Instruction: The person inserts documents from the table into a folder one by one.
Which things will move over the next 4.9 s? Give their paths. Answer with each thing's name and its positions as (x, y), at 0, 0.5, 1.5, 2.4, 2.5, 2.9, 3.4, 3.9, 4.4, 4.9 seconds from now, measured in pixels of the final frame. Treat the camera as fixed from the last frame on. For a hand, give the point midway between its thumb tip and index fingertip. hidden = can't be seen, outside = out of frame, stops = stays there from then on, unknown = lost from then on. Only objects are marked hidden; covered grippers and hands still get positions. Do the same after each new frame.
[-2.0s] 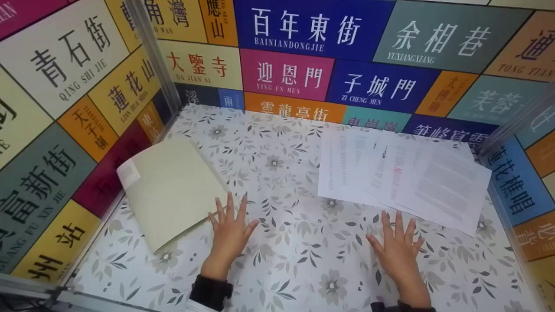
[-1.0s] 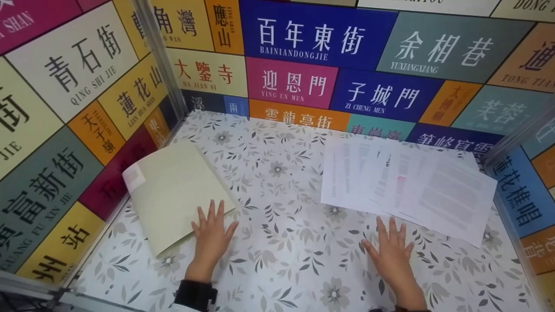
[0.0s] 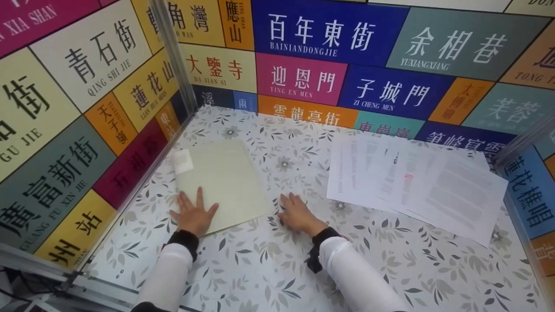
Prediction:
cream folder with metal clip: (220, 186) (267, 192) (284, 212) (284, 213) (284, 214) (286, 215) (287, 209) (304, 203) (303, 208) (299, 210)
left hand: (215, 191) (262, 203) (275, 244) (277, 246) (277, 246) (275, 246) (276, 241) (276, 228) (269, 224) (259, 226)
right hand: (286, 199) (298, 211) (312, 239) (331, 226) (334, 225) (341, 224) (338, 225) (358, 226) (382, 236) (393, 245)

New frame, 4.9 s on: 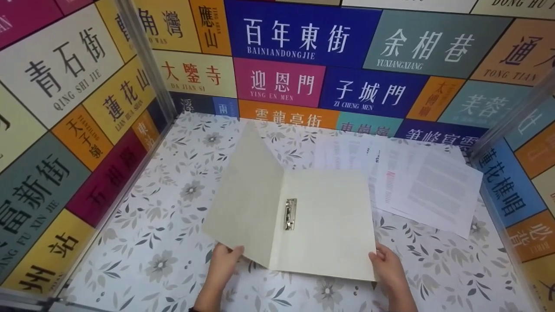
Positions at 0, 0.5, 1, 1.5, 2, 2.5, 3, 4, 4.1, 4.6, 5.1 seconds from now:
left hand: (245, 235) (196, 219) (212, 205) (276, 225) (290, 235) (291, 237) unknown
right hand: (378, 244) (377, 248) (378, 244) (378, 243) (376, 243) (351, 222) (304, 220) (301, 228) stops

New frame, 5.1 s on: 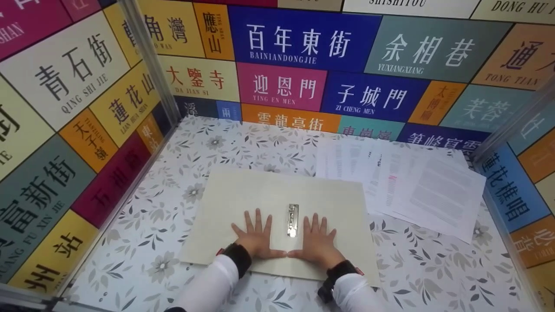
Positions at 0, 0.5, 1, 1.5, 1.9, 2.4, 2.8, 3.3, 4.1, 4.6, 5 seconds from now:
right hand: (302, 231) (305, 225) (305, 213) (306, 214) (305, 216) (304, 216) (305, 217) (304, 216) (291, 208) (286, 216) (287, 210)

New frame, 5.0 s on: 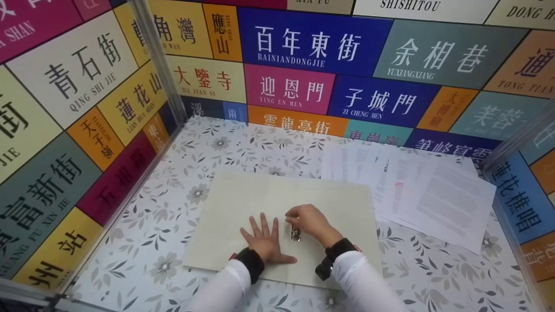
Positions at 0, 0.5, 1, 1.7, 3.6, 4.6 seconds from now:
right hand: (292, 214) (299, 195) stops

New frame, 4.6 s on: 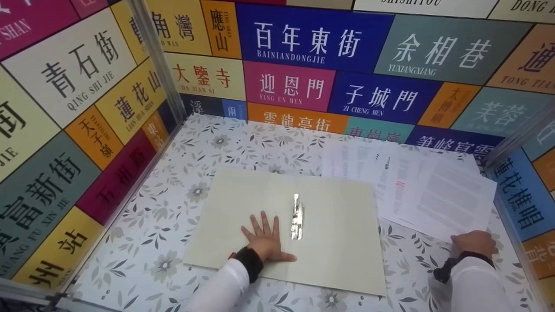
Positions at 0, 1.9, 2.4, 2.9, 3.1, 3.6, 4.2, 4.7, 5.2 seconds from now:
white printed sheet: (453, 198) (452, 202) (449, 187) (445, 172) (423, 171) (373, 196) (344, 220) (338, 225) (336, 230)

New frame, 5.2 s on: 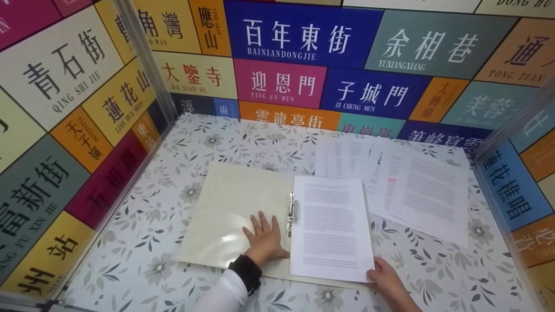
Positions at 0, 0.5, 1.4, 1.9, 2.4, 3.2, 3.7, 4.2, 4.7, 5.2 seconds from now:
right hand: (375, 261) (373, 262) (374, 262) (382, 259) (398, 241) (442, 208) (453, 212) (456, 217) (452, 221) (455, 222)

